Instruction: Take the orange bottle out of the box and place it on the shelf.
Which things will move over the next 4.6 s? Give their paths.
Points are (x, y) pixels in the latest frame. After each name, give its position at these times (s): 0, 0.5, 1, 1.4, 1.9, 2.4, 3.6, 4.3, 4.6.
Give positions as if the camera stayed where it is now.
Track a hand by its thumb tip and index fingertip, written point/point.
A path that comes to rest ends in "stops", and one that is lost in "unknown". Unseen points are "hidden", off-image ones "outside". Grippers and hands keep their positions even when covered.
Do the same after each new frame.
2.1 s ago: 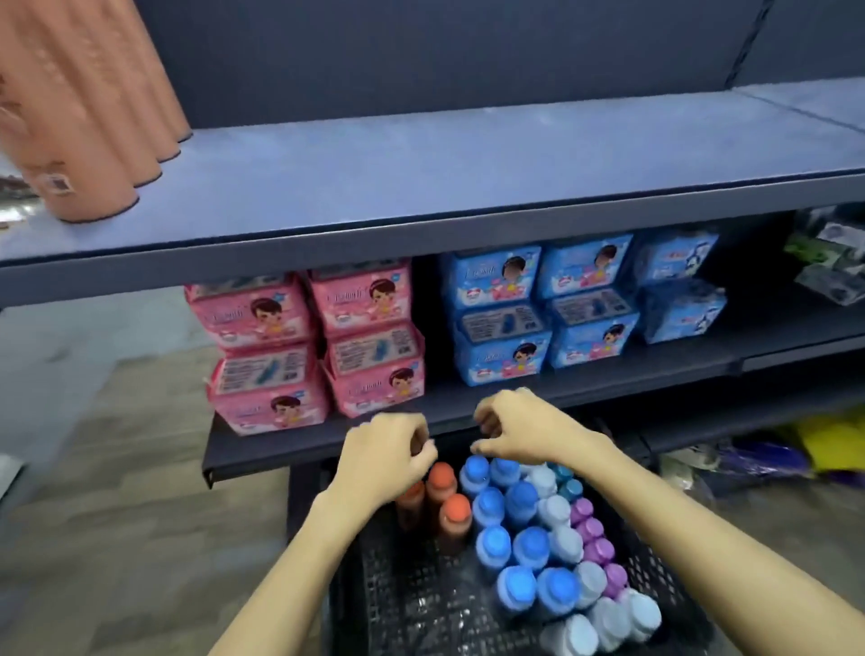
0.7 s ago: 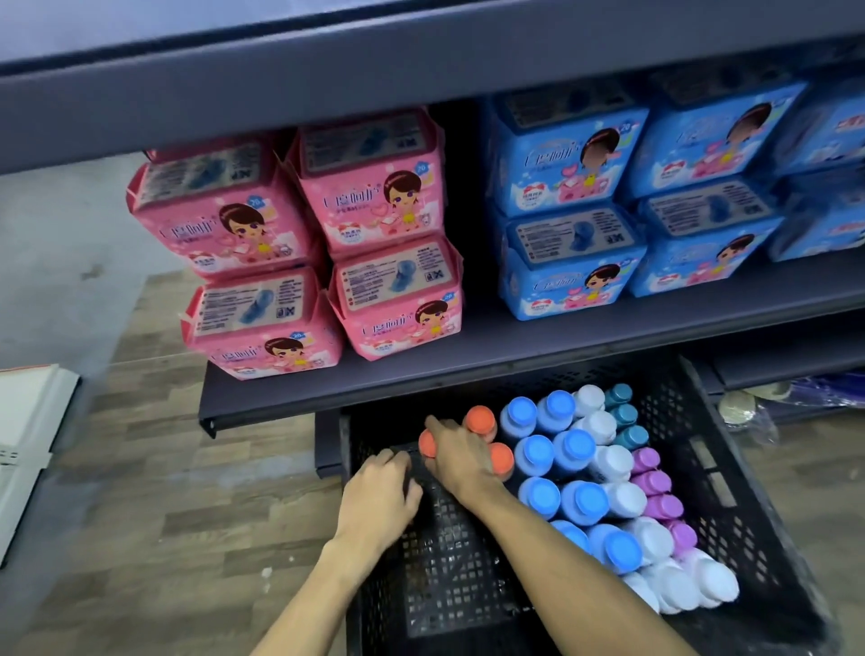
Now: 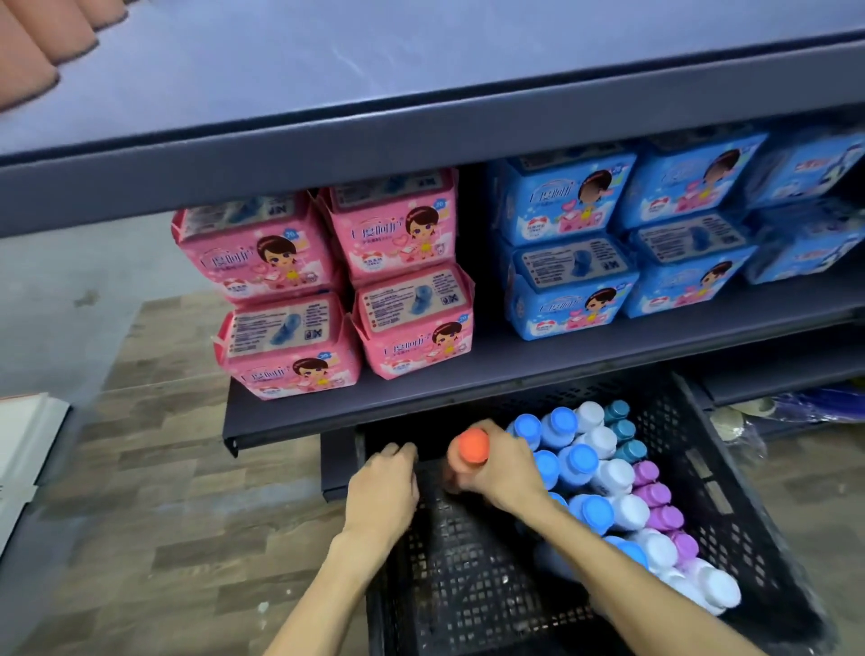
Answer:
orange shampoo bottle: (465, 460) (539, 402) hidden hidden outside outside outside outside outside
left hand: (408, 466)/(413, 455) (469, 392)/(469, 381) (520, 181)/(512, 158) outside outside outside outside outside outside
right hand: (455, 474)/(466, 441) (521, 410)/(534, 341) outside unknown

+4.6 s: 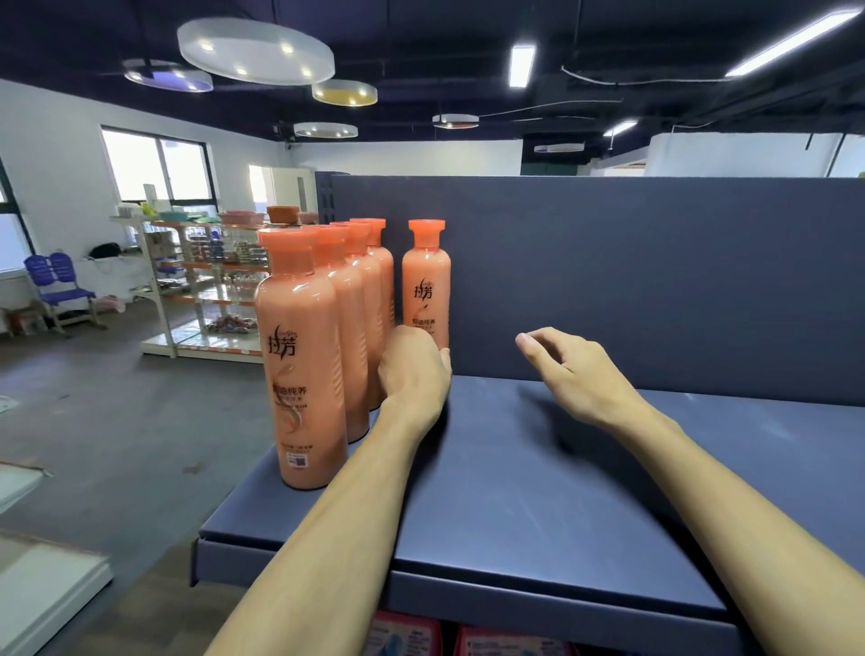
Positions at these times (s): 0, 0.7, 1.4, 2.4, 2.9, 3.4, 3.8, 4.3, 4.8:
left hand: (441, 348)/(405, 342) (472, 382)/(445, 368) (765, 621)/(716, 587) outside outside outside outside outside outside
right hand: (526, 337)/(519, 350) (533, 358)/(539, 351) (802, 564)/(797, 512) outside outside outside outside outside outside

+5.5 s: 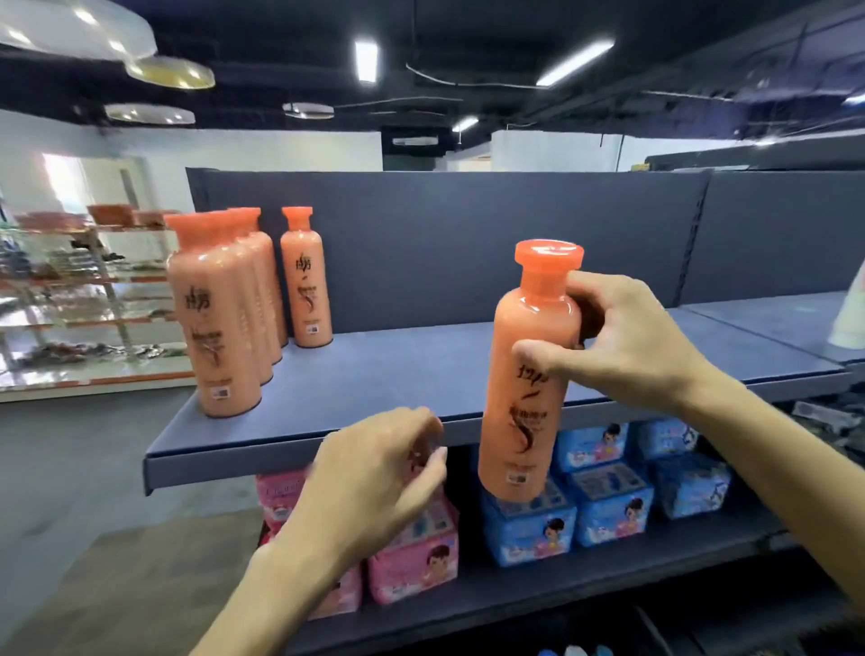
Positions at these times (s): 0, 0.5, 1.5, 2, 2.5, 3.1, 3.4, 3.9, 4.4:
orange shampoo bottle: (528, 375) (507, 323) (452, 309) (389, 299) (336, 286) (310, 285) (308, 285) stops
left hand: (447, 450)/(439, 444) (432, 388)/(427, 381) (378, 350)/(365, 347) (343, 353)/(331, 355) (337, 350)/(325, 354) (323, 353)/(318, 346) (324, 353)/(320, 345) (328, 353)/(319, 344) (334, 352)/(325, 348)
right hand: (524, 346)/(525, 324) (500, 289)/(501, 275) (442, 374)/(463, 350) (385, 362)/(412, 342) (334, 342)/(361, 326) (310, 341)/(335, 324) (311, 341)/(331, 324) (310, 341)/(323, 323) (346, 337)/(353, 313)

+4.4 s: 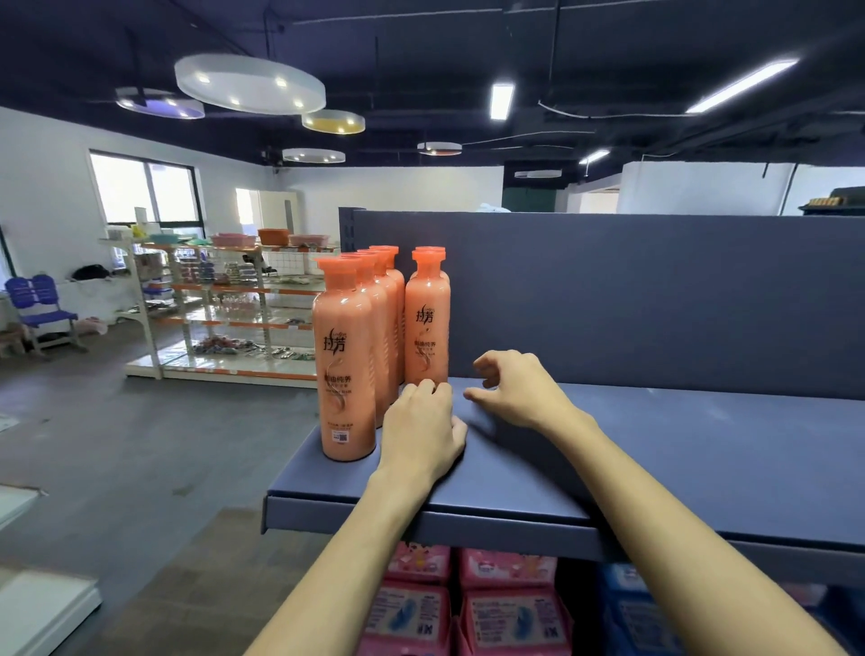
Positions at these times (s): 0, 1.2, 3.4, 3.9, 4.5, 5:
orange shampoo bottle: hidden outside hidden hidden (760, 638) (750, 450)
left hand: (454, 407)/(444, 401) outside unknown
right hand: (467, 390)/(476, 363) outside unknown

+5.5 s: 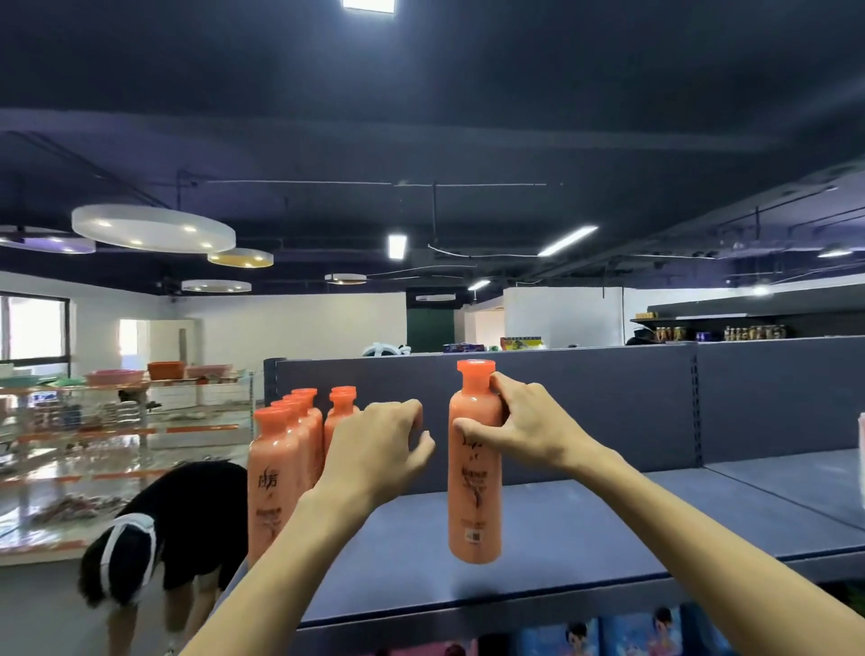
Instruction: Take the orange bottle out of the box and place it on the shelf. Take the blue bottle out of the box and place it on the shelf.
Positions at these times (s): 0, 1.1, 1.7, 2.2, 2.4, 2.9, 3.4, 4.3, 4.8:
orange shampoo bottle: (474, 464) (418, 492) (357, 485) (335, 477) (334, 477) (342, 474) stops
left hand: (425, 427)/(411, 431) (362, 488)/(347, 497) (335, 492)/(317, 507) (318, 511)/(297, 522) (304, 522)/(281, 535) (344, 517)/(326, 528) (536, 542)/(522, 545) outside outside
right hand: (458, 418)/(470, 396) (415, 538)/(428, 502) (354, 529)/(367, 505) (330, 521)/(354, 494) (329, 521)/(353, 495) (374, 522)/(397, 493) (546, 549)/(553, 512) outside outside

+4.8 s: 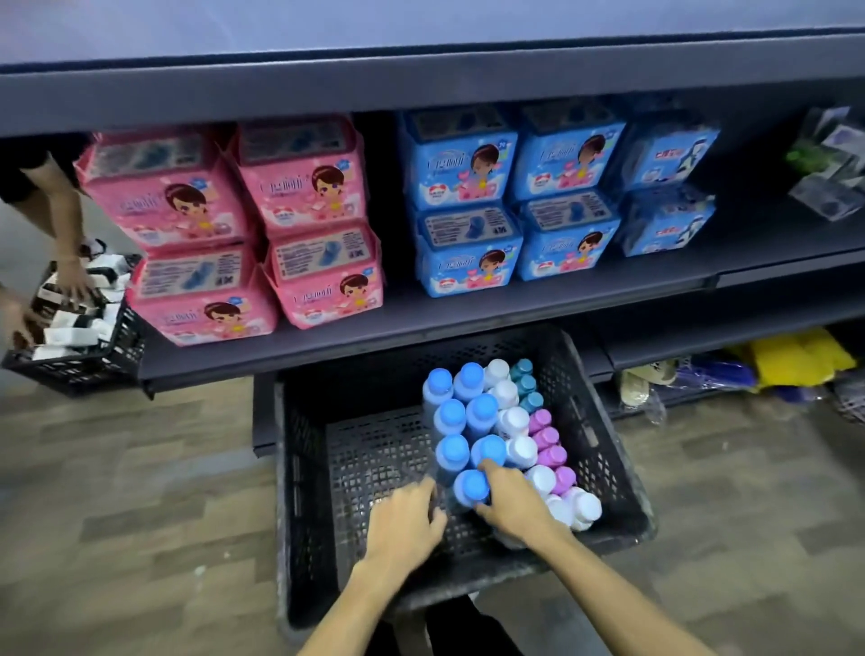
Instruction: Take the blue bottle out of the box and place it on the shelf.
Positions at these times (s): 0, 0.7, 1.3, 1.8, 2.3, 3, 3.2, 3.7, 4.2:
blue shampoo bottle: (469, 491) (460, 492) (451, 471) (363, 237) hidden outside outside outside outside
left hand: (442, 505)/(433, 497) (428, 504)/(421, 501) (411, 465)/(407, 462) (342, 271)/(334, 264) outside outside outside outside outside
right hand: (477, 500)/(482, 472) (454, 507)/(468, 475) (447, 470)/(472, 455) (406, 215)/(430, 153) unknown

